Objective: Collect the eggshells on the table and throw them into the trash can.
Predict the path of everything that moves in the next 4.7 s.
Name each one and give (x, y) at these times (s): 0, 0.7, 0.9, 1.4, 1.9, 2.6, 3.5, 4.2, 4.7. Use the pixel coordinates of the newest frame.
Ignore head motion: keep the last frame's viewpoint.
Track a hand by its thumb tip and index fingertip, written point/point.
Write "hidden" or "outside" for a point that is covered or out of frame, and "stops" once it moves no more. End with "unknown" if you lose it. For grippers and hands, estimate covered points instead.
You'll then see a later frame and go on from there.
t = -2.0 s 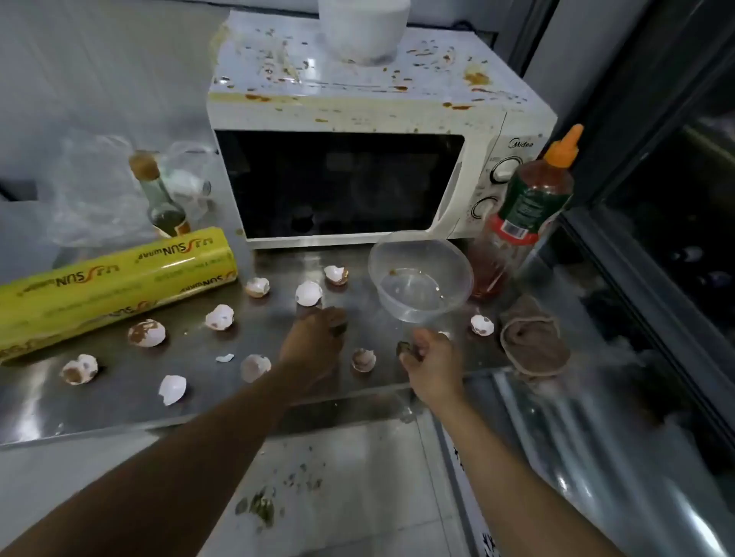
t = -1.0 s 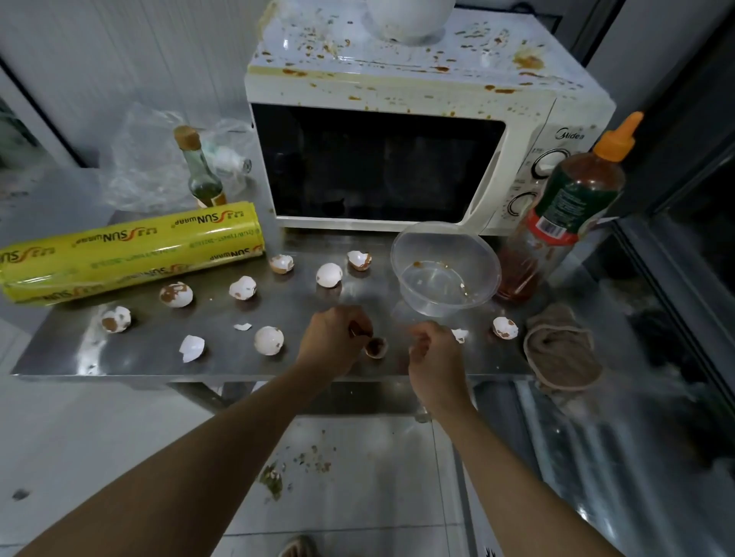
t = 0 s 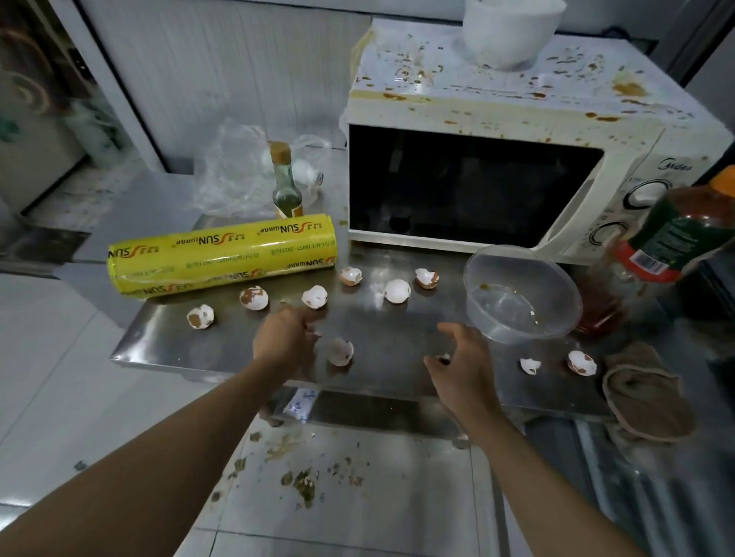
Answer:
brown eggshell half: (442, 361) (442, 361) (442, 361) (443, 364) (421, 323) (396, 291) (404, 300) (405, 299) (418, 281)
pale eggshell half: (339, 351) (339, 351) (339, 351) (340, 349) (312, 290) (310, 290) (316, 289) stops
left hand: (315, 331)/(318, 319) (337, 337)/(343, 337) (340, 348)/(335, 321) (344, 361)/(349, 331) (325, 302)/(317, 282) (321, 300)/(320, 282) (330, 305)/(324, 283) stops
right hand: (430, 353)/(439, 321) (439, 360)/(455, 337) (444, 372)/(463, 347) (430, 371)/(438, 355) (406, 323)/(416, 313) (385, 295)/(391, 283) (387, 307)/(412, 277) (393, 314)/(408, 281) (403, 292)/(416, 270)

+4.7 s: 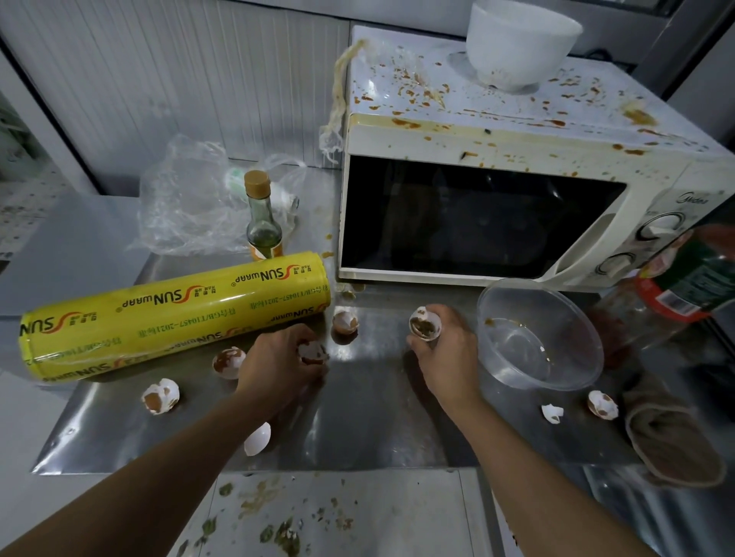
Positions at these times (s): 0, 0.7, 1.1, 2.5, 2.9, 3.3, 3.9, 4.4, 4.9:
brown eggshell half: (425, 325) (386, 316) (348, 323) (336, 402) (335, 397) (292, 391) (263, 381) (281, 387) (380, 421)
pale eggshell half: (311, 351) (292, 352) (222, 361) (254, 430) (253, 432) (189, 413) (145, 398) (167, 400) (249, 407)
left hand: (327, 364)/(317, 336) (304, 364)/(299, 336) (244, 370)/(230, 342) (267, 439)/(258, 405) (268, 442)/(257, 406) (212, 425)/(191, 390) (169, 403)/(146, 372) (186, 403)/(171, 376) (269, 429)/(262, 380)
right hand: (409, 339)/(423, 312) (368, 329)/(384, 312) (332, 339)/(347, 319) (315, 415)/(337, 390) (315, 411)/(335, 385) (276, 403)/(293, 383) (248, 395)/(266, 375) (265, 399)/(282, 380) (351, 432)/(378, 407)

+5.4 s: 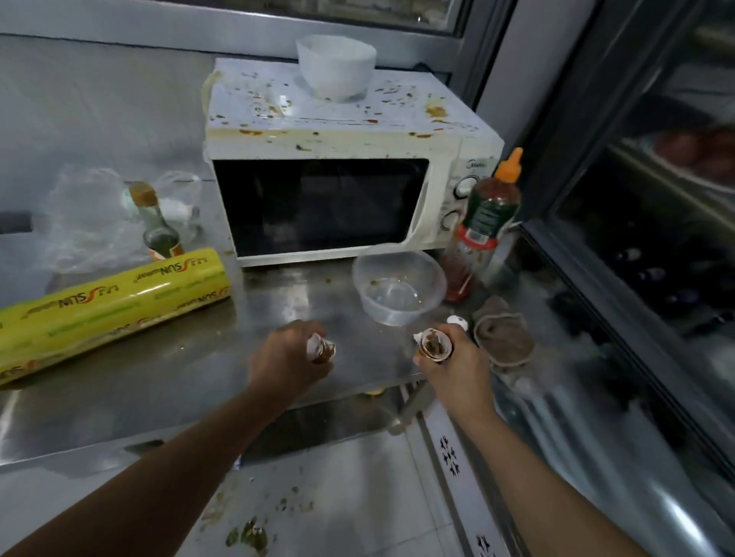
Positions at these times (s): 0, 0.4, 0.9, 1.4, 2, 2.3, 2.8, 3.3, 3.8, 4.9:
brown eggshell half: (434, 345) (477, 322) (457, 318) (455, 327) (427, 333) (426, 333) (432, 333) (439, 332) (462, 323) outside
pale eggshell half: (320, 348) (376, 338) (371, 340) (377, 344) (367, 346) (366, 345) (369, 345) (374, 345) (394, 337) (572, 503)
left hand: (334, 360)/(324, 336) (385, 348)/(377, 325) (379, 351)/(371, 327) (386, 353)/(378, 328) (374, 353)/(368, 330) (373, 351)/(367, 330) (379, 350)/(370, 330) (384, 355)/(375, 330) (407, 346)/(395, 319) (581, 556)/(599, 499)
right hand: (416, 359)/(427, 337) (460, 331)/(470, 314) (446, 329)/(453, 312) (444, 335)/(451, 317) (414, 343)/(424, 322) (418, 344)/(424, 325) (421, 344)/(426, 324) (427, 343)/(433, 322) (444, 335)/(452, 315) outside

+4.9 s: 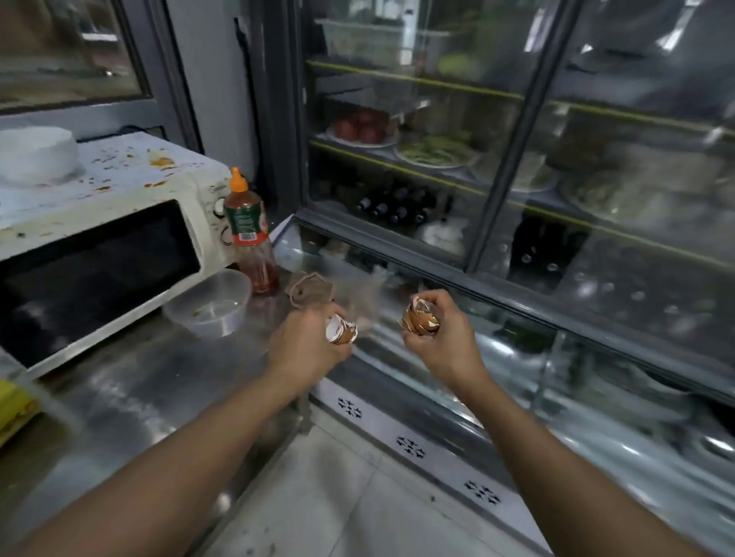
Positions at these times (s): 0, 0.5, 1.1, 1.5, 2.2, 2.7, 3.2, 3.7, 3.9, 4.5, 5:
brown eggshell half: (421, 317) outside outside hidden hidden hidden outside outside outside outside outside
pale eggshell half: (340, 330) (584, 400) outside outside outside outside outside outside outside outside outside
left hand: (354, 348)/(349, 320) (632, 446)/(622, 397) outside outside unknown
right hand: (402, 335)/(410, 305) (720, 460)/outside outside unknown

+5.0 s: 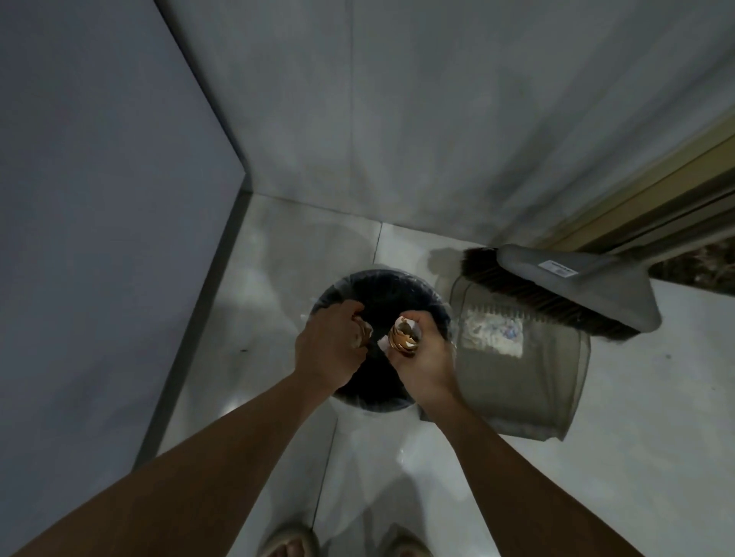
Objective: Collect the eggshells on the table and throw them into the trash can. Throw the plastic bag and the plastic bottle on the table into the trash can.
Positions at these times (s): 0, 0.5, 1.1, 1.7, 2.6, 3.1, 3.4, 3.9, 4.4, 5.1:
brown eggshell half: (404, 335) (385, 351) (385, 351) (385, 351) hidden hidden hidden hidden hidden hidden
left hand: (365, 344)/(359, 302) (345, 366)/(336, 302) unknown
right hand: (384, 345)/(395, 318) (401, 382)/(422, 310) unknown

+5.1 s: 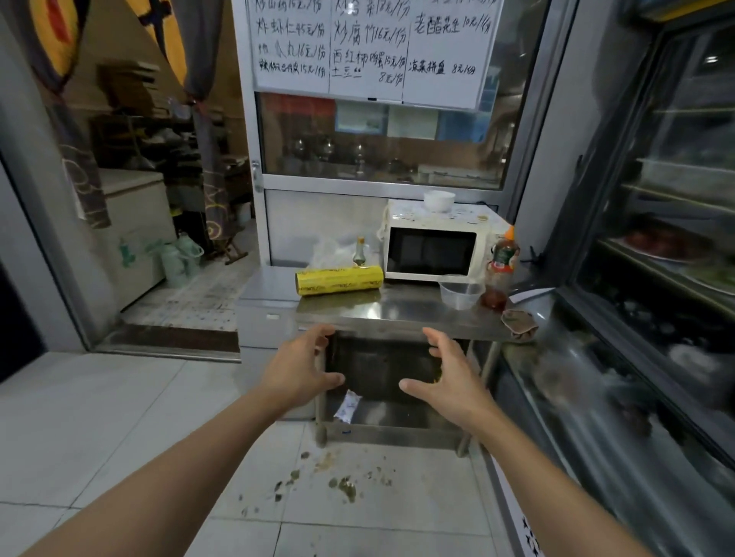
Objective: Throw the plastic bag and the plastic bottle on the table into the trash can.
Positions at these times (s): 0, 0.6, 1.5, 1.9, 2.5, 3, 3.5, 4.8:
stained strip of plastic film: hidden (385, 217) (385, 217) (385, 217) (385, 217) (385, 217) (387, 214) (337, 253)
left hand: (345, 376)/(337, 326) (303, 301)/(292, 275) (270, 252)/(270, 234) (285, 237)/(284, 223) (305, 233)/(311, 223) (336, 214)/(342, 205) (352, 217)/(358, 208) (310, 242)/(318, 235)
right hand: (398, 378)/(422, 323) (340, 296)/(352, 265) (299, 249)/(318, 230) (312, 235)/(328, 222) (322, 233)/(340, 225) (361, 205)/(377, 195) (386, 204)/(399, 202) (326, 247)/(339, 243)

